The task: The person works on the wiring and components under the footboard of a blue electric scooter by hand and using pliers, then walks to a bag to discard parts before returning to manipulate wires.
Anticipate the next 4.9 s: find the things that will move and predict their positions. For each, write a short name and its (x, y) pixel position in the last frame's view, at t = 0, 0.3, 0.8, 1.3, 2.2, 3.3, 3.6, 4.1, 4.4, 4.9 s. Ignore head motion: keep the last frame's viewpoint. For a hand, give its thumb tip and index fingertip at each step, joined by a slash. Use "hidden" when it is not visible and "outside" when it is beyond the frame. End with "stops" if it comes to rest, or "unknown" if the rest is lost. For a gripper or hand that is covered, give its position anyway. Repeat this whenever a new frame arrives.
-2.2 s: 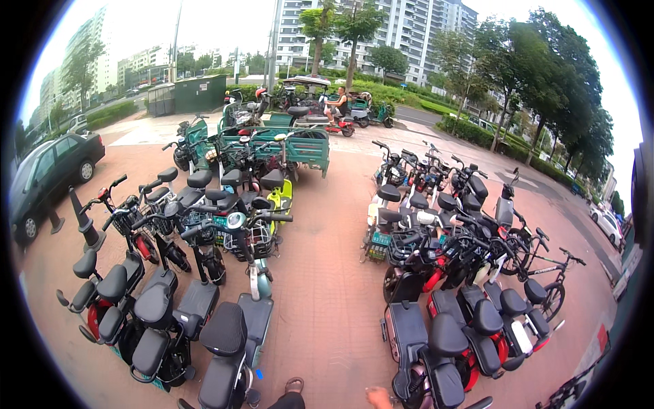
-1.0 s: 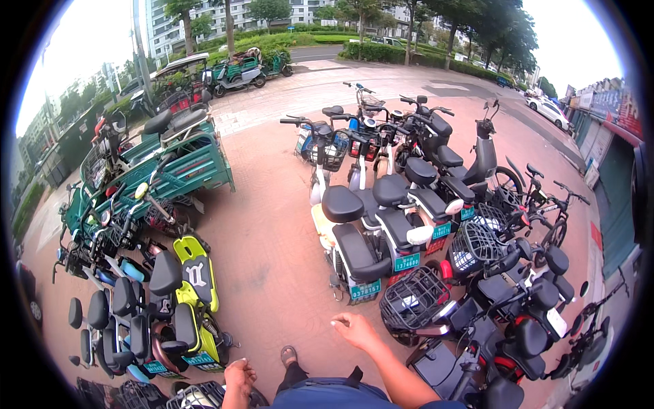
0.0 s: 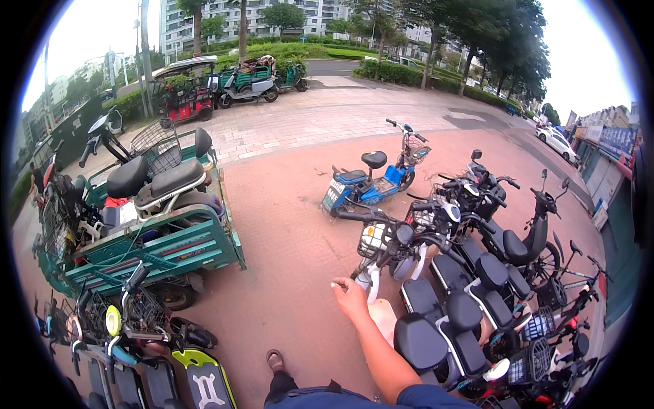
left hand: outside (229, 354)/(230, 356) (237, 236)/(240, 240) (240, 213)/(238, 217) (277, 149)/(276, 151) (343, 129)/(344, 130) (350, 130)/(351, 131) (359, 124)/(358, 126) (363, 121)/(363, 124) (367, 144)/(367, 146)
right hand: (334, 287)/(337, 283) (299, 229)/(302, 227) (294, 161)/(296, 162) (306, 177)/(309, 180) (347, 155)/(350, 159) (346, 147)/(345, 151) (336, 136)/(333, 140) (340, 129)/(339, 131) (344, 128)/(343, 129) (342, 165)/(340, 168)

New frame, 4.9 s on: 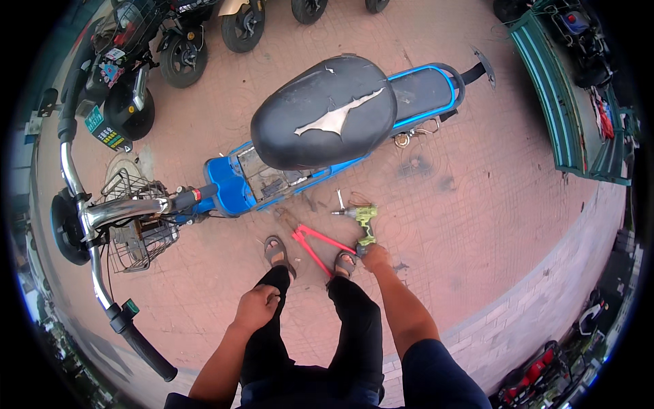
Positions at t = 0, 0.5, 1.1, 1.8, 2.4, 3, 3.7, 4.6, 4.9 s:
green cordless impact wrench: (365, 224) (363, 224) (387, 227) (374, 238) stops
small red-handled pliers: (359, 199) (359, 199) (359, 199) (359, 199) (342, 206) (309, 203) (318, 186) (305, 177) (305, 177)
left hand: (276, 300)/(276, 295) (269, 202)/(268, 192) (288, 211)/(286, 200) (287, 215)/(284, 203) (294, 205)/(293, 193) (299, 220)/(297, 214) (289, 182)/(289, 177) (285, 167)/(279, 166) (285, 167)/(278, 166)
right hand: (363, 255)/(366, 250) (361, 237)/(374, 225) (387, 229)/(394, 226) (370, 211)/(372, 202) (353, 211)/(352, 206) (309, 203)/(303, 201) (314, 189)/(312, 188) (303, 177)/(301, 178) (302, 177)/(300, 179)

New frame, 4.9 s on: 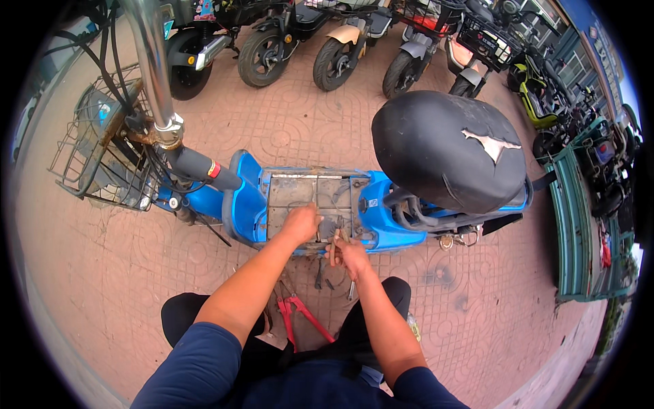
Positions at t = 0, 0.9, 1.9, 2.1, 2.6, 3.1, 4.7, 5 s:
small red-handled pliers: (337, 240) (334, 245) (332, 233) (331, 230) (335, 228) (335, 226) (325, 266) (316, 277)
left hand: (321, 218)/(313, 214) (316, 212)/(309, 211) (331, 209)/(333, 204) (331, 207)/(332, 202) (332, 207)/(332, 201) (332, 205)/(332, 200) (288, 207)/(291, 203) (288, 203)/(290, 198)
right hand: (337, 237)/(332, 240) (336, 234)/(331, 245) (330, 237)/(326, 238) (330, 233)/(327, 233) (332, 228)/(328, 232) (332, 225)/(328, 231) (317, 264)/(315, 268) (316, 270)/(308, 269)

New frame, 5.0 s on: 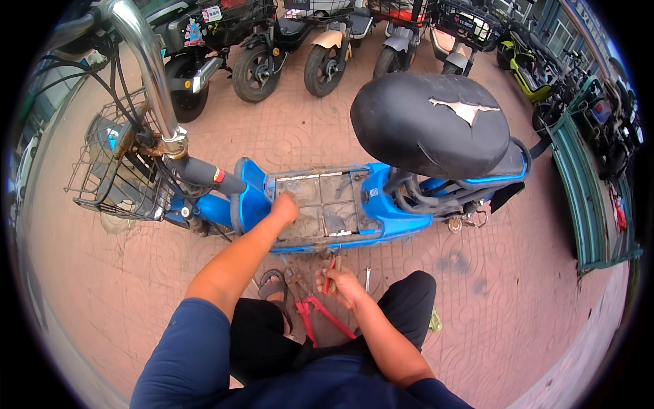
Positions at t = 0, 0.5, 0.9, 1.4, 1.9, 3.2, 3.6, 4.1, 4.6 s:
small red-handled pliers: (330, 272) (327, 254) (322, 254) (329, 252) (329, 249) (317, 248) (308, 249) stops
left hand: (297, 205)/(298, 201) (317, 214)/(320, 207) (325, 214)/(322, 212) (319, 212)/(316, 212) (316, 212)/(313, 212) (322, 208)/(319, 208) (320, 208)/(318, 208) (317, 208)/(317, 208) (307, 205)/(309, 206)
right hand: (328, 265)/(321, 265) (323, 253)/(318, 255) (325, 243)/(318, 249) (330, 238)/(321, 247) (329, 240)/(324, 246) (317, 257)/(309, 244) (316, 239)/(306, 246) stops

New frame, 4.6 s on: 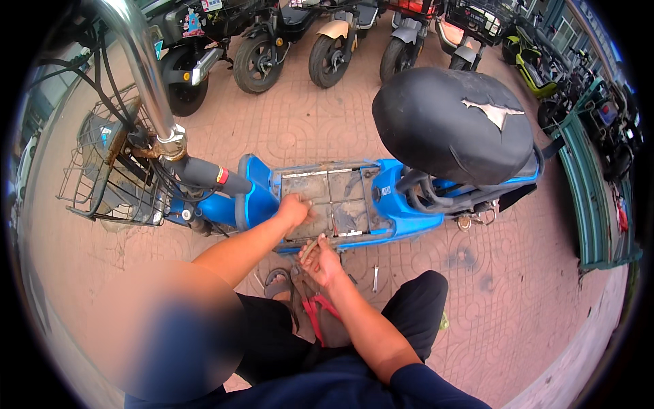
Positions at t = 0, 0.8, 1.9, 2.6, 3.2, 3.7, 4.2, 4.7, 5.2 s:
small red-handled pliers: (312, 247) (338, 222) (329, 218) (341, 234) (312, 249) (308, 251) stops
left hand: (311, 203)/(313, 203) (312, 203)/(311, 198) (313, 204)/(312, 200) (316, 200)/(317, 198) (329, 202)/(332, 200) (334, 213)/(332, 213) (337, 224)/(331, 219) (338, 223)/(337, 223) (343, 214)/(336, 216)
right hand: (321, 235)/(306, 242) (337, 223)/(336, 231) (325, 218)/(327, 226) (339, 222)/(332, 231) (318, 239)/(305, 244) stops

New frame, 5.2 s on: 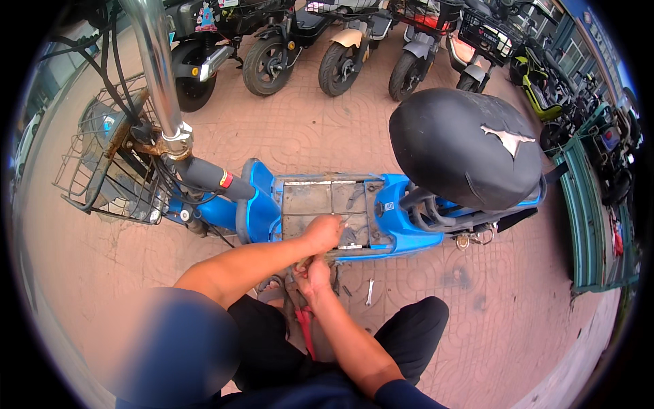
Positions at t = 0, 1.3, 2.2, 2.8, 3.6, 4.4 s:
small red-handled pliers: (307, 265) (330, 273) (335, 267) (339, 272) (339, 299) (352, 280)
left hand: (345, 226)/(337, 228) (317, 232)/(317, 233) (319, 230)/(317, 233) (320, 235)/(321, 233) (298, 237)/(307, 225) (277, 187)/(286, 179)
right hand: (317, 246)/(308, 252) (328, 268)/(322, 274) (332, 249)/(328, 262) (339, 278)/(343, 289) (338, 309)/(344, 315) (350, 285)/(350, 284)

